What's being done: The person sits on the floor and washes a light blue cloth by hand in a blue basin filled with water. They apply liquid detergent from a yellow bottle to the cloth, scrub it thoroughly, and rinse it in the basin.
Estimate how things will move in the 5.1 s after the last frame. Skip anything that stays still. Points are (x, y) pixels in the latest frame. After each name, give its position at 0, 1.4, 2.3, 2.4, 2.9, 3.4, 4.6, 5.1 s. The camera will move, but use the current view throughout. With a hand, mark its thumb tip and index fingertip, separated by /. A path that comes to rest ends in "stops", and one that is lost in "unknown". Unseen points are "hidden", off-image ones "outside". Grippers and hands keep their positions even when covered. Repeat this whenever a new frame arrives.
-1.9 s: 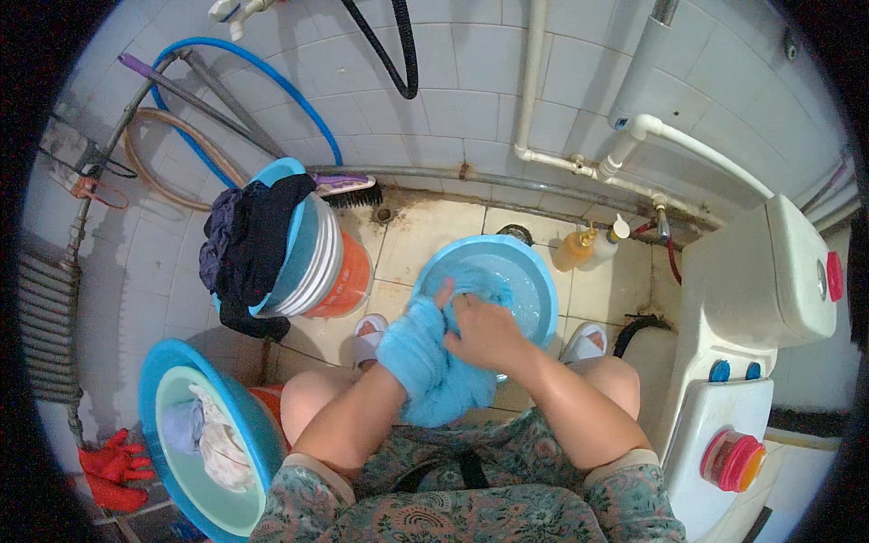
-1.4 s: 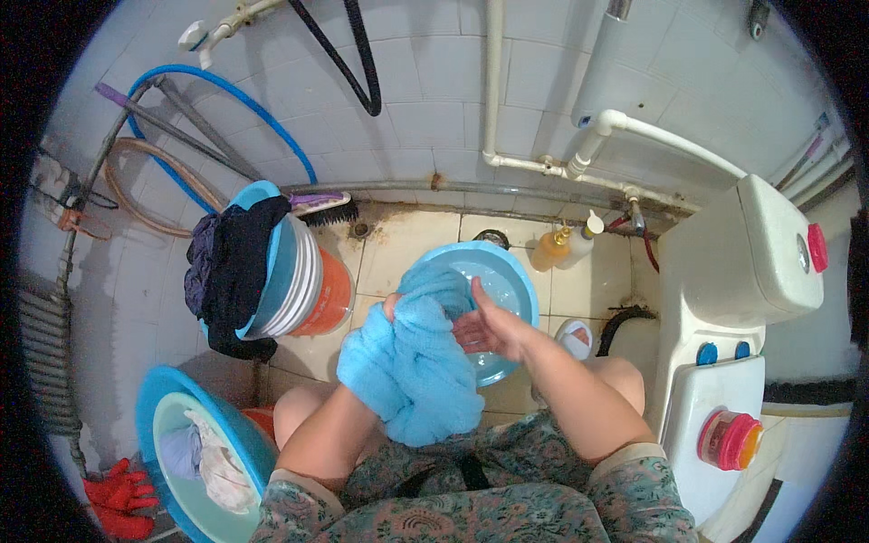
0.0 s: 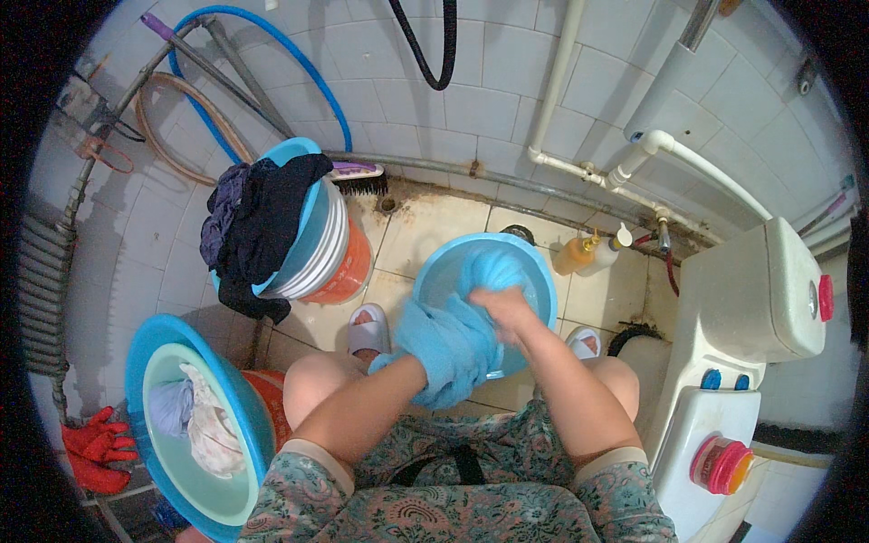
light blue towel: (462, 333) (447, 321) (458, 319) (461, 318) (462, 318) (458, 320) (522, 316) (517, 318)
left hand: (497, 333)/(491, 325) (452, 269)/(451, 281) (466, 295)/(435, 290) (462, 293)/(435, 286) (457, 286)/(443, 288) (457, 283)/(457, 291) (490, 331)/(482, 321) (490, 269)/(503, 276)
right hand: (470, 293)/(474, 294) (489, 294)/(480, 285) (496, 306)/(494, 292) (497, 308)/(494, 293) (504, 307)/(494, 288) (506, 307)/(510, 308) (560, 229)/(546, 237) (557, 250)/(543, 262)

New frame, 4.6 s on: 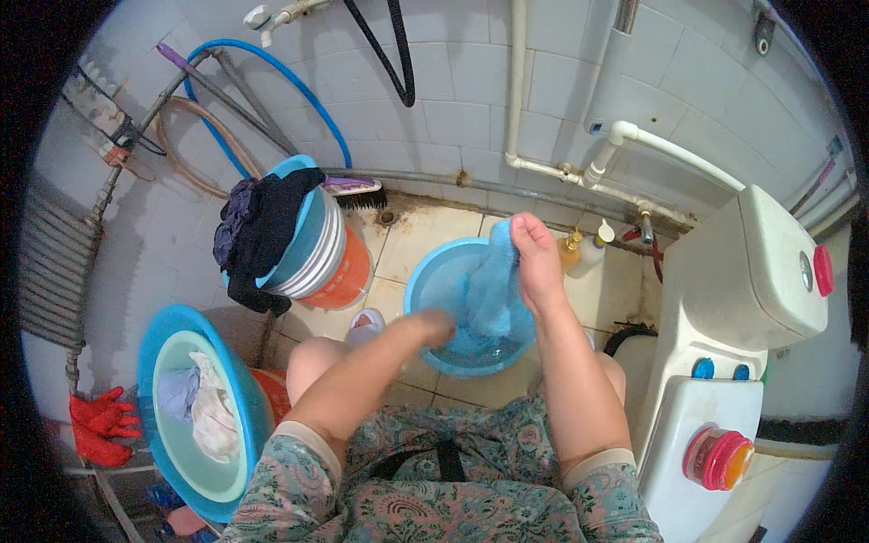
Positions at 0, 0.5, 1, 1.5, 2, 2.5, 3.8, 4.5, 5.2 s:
light blue towel: (489, 299) (482, 300) (474, 324) (413, 318) (472, 301) (419, 314) (445, 303) (471, 321) (450, 302)
left hand: (471, 322)/(466, 315) (456, 255)/(471, 263) (467, 259)/(484, 273) (459, 262)/(482, 271) (459, 252)/(481, 270) (463, 269)/(486, 279) (470, 273)/(485, 295) (457, 264)/(482, 277) (423, 236)/(447, 254)
right hand: (520, 218)/(508, 226) (514, 235)/(503, 247) (453, 263)/(466, 272) (446, 260)/(465, 274) (484, 236)/(488, 266) (446, 270)/(465, 281) (470, 247)/(486, 270) (450, 273)/(466, 289) (465, 269)/(466, 274)

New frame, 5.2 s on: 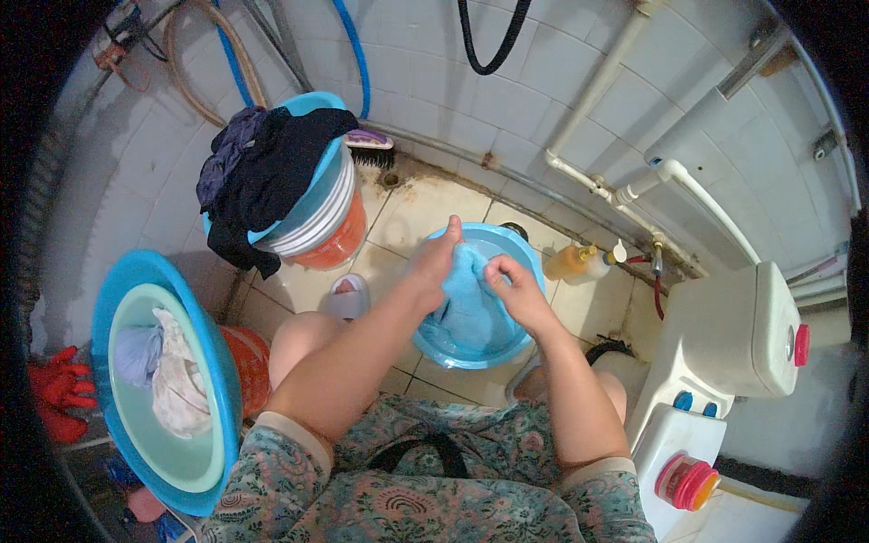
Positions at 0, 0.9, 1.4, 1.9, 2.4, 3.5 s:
light blue towel: (468, 296) (502, 273) (441, 298) (497, 297) (494, 307) (491, 312)
left hand: (455, 219)/(472, 242) (463, 221)/(486, 225) (479, 254)/(508, 261) (504, 254)/(512, 269) (487, 258)/(502, 273) (493, 268)/(507, 279)
right hand: (493, 264)/(490, 269) (581, 238)/(566, 246) (473, 259)/(486, 274) (550, 229)/(530, 250) (493, 243)/(502, 265) (490, 253)/(504, 274)

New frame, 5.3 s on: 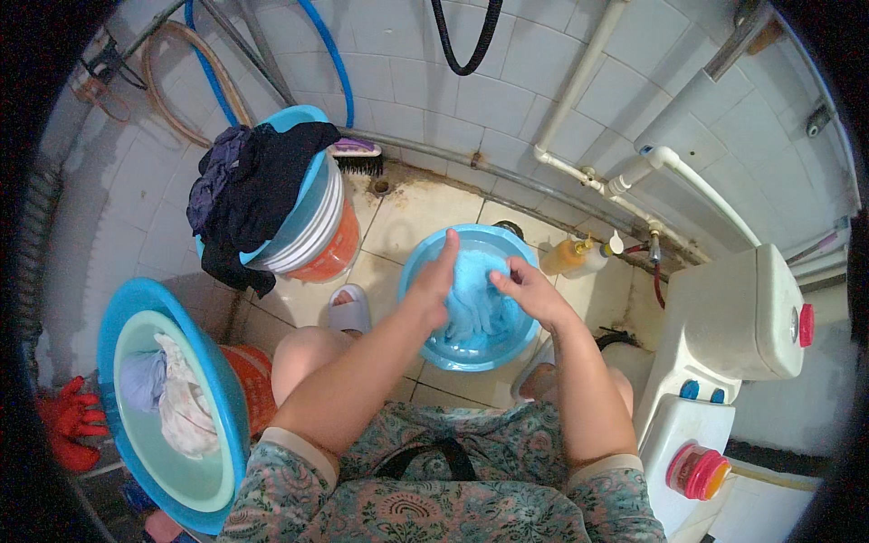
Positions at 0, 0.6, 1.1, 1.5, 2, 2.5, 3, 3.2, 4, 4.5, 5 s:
light blue towel: (472, 292) (475, 304) (468, 307) (466, 332) (470, 304) (474, 323) (474, 345) (493, 303) (492, 303) (467, 291) (452, 291)
left hand: (453, 234)/(474, 257) (462, 292)/(452, 275) (463, 295)/(470, 280) (454, 298)/(447, 290) (468, 248)/(462, 247) (476, 256)/(479, 263) (472, 253)/(487, 267) (485, 249)/(498, 267) (484, 256)/(498, 274) (431, 211)/(453, 233) (409, 208)/(430, 240)
right hand: (501, 267)/(498, 271) (488, 279)/(485, 280) (474, 287)/(486, 266) (481, 294)/(484, 289) (497, 264)/(497, 259) (486, 284)/(485, 287) (473, 264)/(478, 270) (503, 240)/(503, 261) (498, 239)/(504, 263) (507, 271)/(512, 267) (485, 307)/(491, 302)

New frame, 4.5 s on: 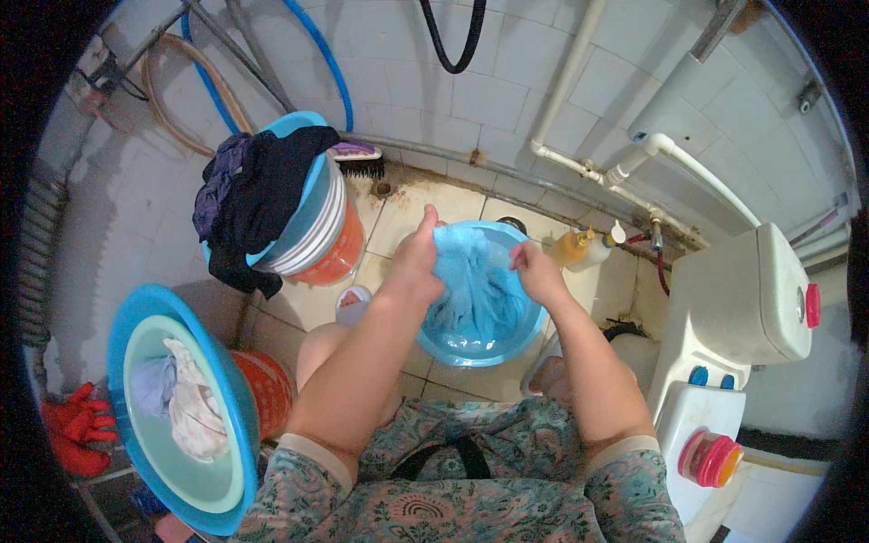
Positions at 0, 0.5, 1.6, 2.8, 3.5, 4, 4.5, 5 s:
light blue towel: (471, 285) (456, 286) (502, 289) (499, 297) (507, 309) (484, 289) (476, 279) (460, 303)
left hand: (432, 208)/(455, 228) (409, 203)/(431, 234) (463, 301)/(455, 286) (466, 273)/(455, 261) (510, 279)/(512, 271) (446, 227)/(452, 219) (449, 210)/(453, 201) (429, 210)/(432, 203)
right hand: (511, 265)/(516, 261) (491, 301)/(497, 297) (557, 261)/(549, 258) (519, 308)/(532, 305) (520, 299)/(523, 279) (521, 262)/(522, 252) (552, 252)/(550, 244) (502, 325)/(502, 322)

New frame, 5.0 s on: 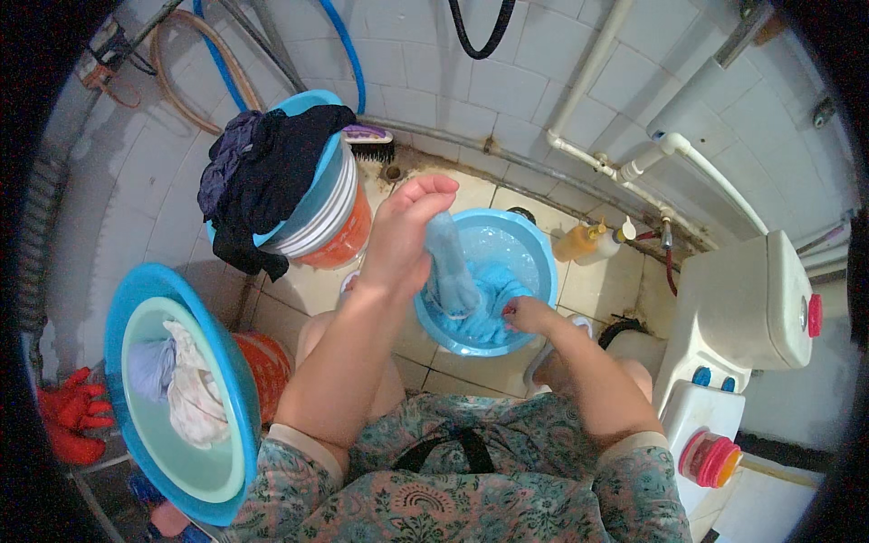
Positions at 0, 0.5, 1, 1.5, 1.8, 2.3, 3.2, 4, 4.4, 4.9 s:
light blue towel: (468, 292) (456, 281) (448, 288) (492, 274) (508, 284) (514, 273) (499, 292) (531, 255) (522, 270) (490, 233)
left hand: (446, 195)/(449, 188) (423, 211)/(428, 201) (385, 188)/(387, 180) (409, 221)/(412, 211) (421, 311)/(427, 276) (394, 232)/(402, 232) (497, 242)/(496, 240) (524, 289)/(529, 294) (438, 207)/(513, 221) (420, 178)/(470, 180)
right hand: (507, 316)/(507, 312) (478, 305)/(489, 295) (513, 284)/(514, 287) (628, 230)/(625, 219) (661, 234)/(658, 226) (681, 247)/(678, 243) (555, 248)/(539, 255) (560, 235)/(550, 228) (543, 302)/(528, 246) (545, 281)/(527, 286)

